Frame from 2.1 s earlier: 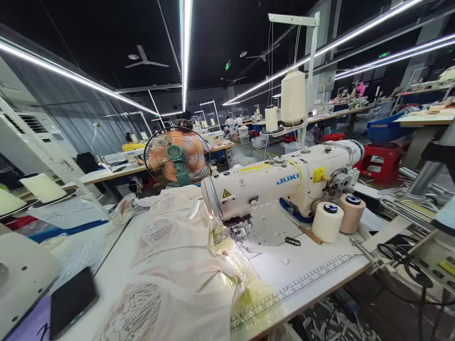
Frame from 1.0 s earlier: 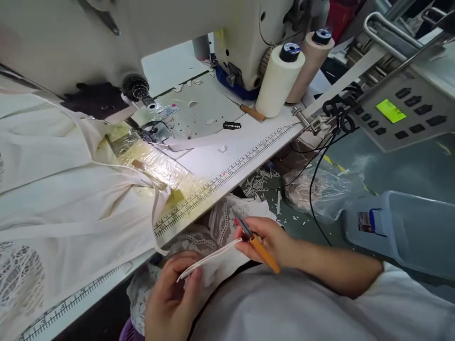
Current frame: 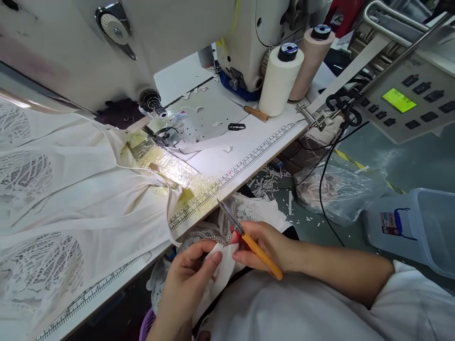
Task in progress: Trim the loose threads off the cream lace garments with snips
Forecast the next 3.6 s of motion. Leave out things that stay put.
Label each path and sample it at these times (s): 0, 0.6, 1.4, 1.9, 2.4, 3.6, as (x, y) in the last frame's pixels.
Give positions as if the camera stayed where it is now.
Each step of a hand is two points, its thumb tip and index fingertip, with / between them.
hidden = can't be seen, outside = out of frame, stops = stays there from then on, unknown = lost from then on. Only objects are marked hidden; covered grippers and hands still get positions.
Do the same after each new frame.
orange and red handled scissors: (247, 240) (255, 233) (271, 239) (282, 245) (282, 256) (278, 244)
cream lace garment: (215, 265) (215, 263) (221, 271) (197, 292) (181, 308) (196, 292)
left hand: (224, 250)/(223, 254) (215, 240)/(209, 238) (227, 252)/(227, 255) (232, 255)/(234, 266) (228, 263)/(227, 275) (232, 262)/(229, 268)
right hand: (236, 261)/(237, 250) (234, 247)/(244, 240) (253, 264)/(260, 242) (281, 286)/(294, 247) (287, 314)/(300, 252) (276, 288)/(284, 238)

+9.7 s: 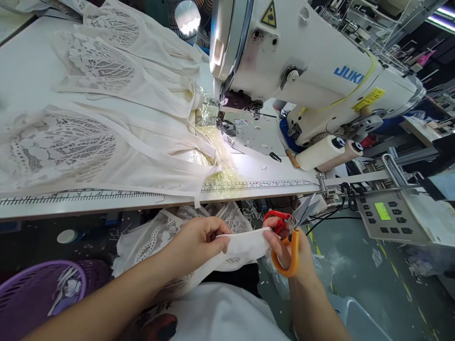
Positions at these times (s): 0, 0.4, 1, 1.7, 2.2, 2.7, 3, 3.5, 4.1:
orange and red handled scissors: (289, 235) (294, 236) (272, 248) (280, 238) (279, 232) (275, 231) (276, 232) (273, 232) (252, 254)
cream lace garment: (199, 254) (198, 255) (191, 243) (195, 248) (187, 265) (182, 256) (186, 263) (183, 265) (179, 247)
left hand: (227, 240)/(229, 247) (230, 233)/(231, 241) (238, 246)/(238, 251) (223, 243)/(227, 249) (217, 240)/(224, 248) (206, 239)/(214, 242) (210, 241)/(212, 246) (209, 244)/(203, 249) (224, 246)/(227, 259)
right hand: (266, 231)/(269, 231) (270, 230)/(275, 228) (247, 246)/(253, 242) (254, 237)/(260, 234) (255, 232)/(261, 230) (251, 230)/(255, 227) (251, 231)/(257, 228) (248, 232)/(255, 231) (224, 253)/(236, 247)

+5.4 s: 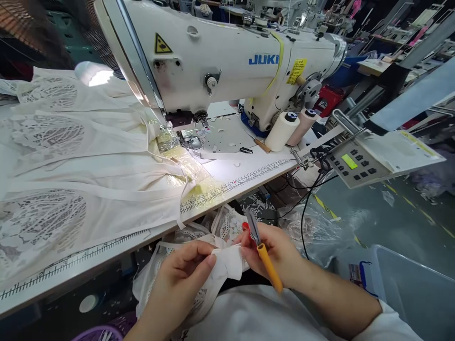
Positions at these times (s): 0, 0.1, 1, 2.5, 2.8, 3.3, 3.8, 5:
orange and red handled scissors: (261, 249) (264, 249) (286, 247) (279, 245) (279, 247) (277, 232) (262, 246) (281, 240)
cream lace garment: (203, 275) (201, 273) (197, 260) (198, 256) (198, 258) (198, 257) (193, 271) (193, 267)
left hand: (221, 256)/(219, 259) (222, 256)/(222, 262) (239, 242)/(239, 252) (244, 239)/(239, 248) (244, 240)/(238, 248) (233, 241)/(227, 250) (235, 250)/(228, 251) (243, 241)/(241, 246)

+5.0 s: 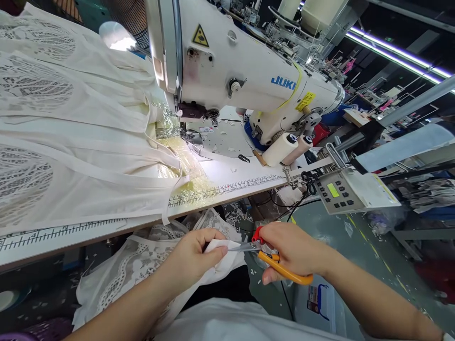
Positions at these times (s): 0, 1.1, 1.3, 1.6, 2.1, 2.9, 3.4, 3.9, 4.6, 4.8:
orange and red handled scissors: (265, 253) (268, 256) (267, 256) (267, 254) (266, 258) (262, 256) (257, 255) (238, 250) (230, 256) (235, 261)
cream lace garment: (171, 270) (169, 271) (167, 268) (164, 266) (163, 272) (164, 268) (165, 267) (168, 276) (163, 284) (168, 280)
left hand: (230, 249)/(226, 254) (229, 253)/(232, 249) (231, 252)/(230, 255) (232, 250)/(225, 259) (231, 257)/(225, 264) (227, 255)/(224, 262) (228, 253)/(222, 262) (220, 249)/(219, 240) (199, 255)/(197, 238) (208, 259)/(205, 244)
right hand: (257, 288)/(268, 253) (258, 290)/(273, 257) (258, 290)/(273, 257) (257, 287)/(275, 258) (258, 297)/(275, 260) (255, 296)/(270, 259) (248, 285)/(269, 255) (215, 259)/(229, 251) (210, 267)/(218, 258) (218, 268)/(227, 260)

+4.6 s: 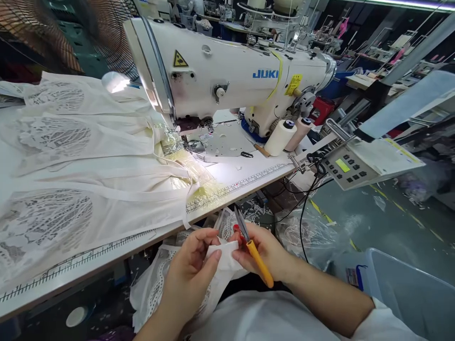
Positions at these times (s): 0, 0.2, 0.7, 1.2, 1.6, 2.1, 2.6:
orange and red handled scissors: (250, 245) (254, 249) (260, 247) (262, 257) (266, 267) (274, 267) (272, 258)
cream lace garment: (196, 277) (199, 272) (203, 274) (208, 275) (202, 282) (200, 287) (202, 283)
left hand: (221, 249)/(216, 234) (229, 251)/(225, 238) (228, 251)/(228, 254) (228, 253)/(223, 245) (235, 255)/(239, 263) (242, 272)/(250, 274) (237, 266)/(233, 273)
right hand: (233, 257)/(239, 250) (240, 258)/(246, 249) (241, 256)/(245, 247) (246, 259)/(258, 255) (252, 265)/(254, 262) (249, 270)/(257, 269) (250, 259)/(256, 258)

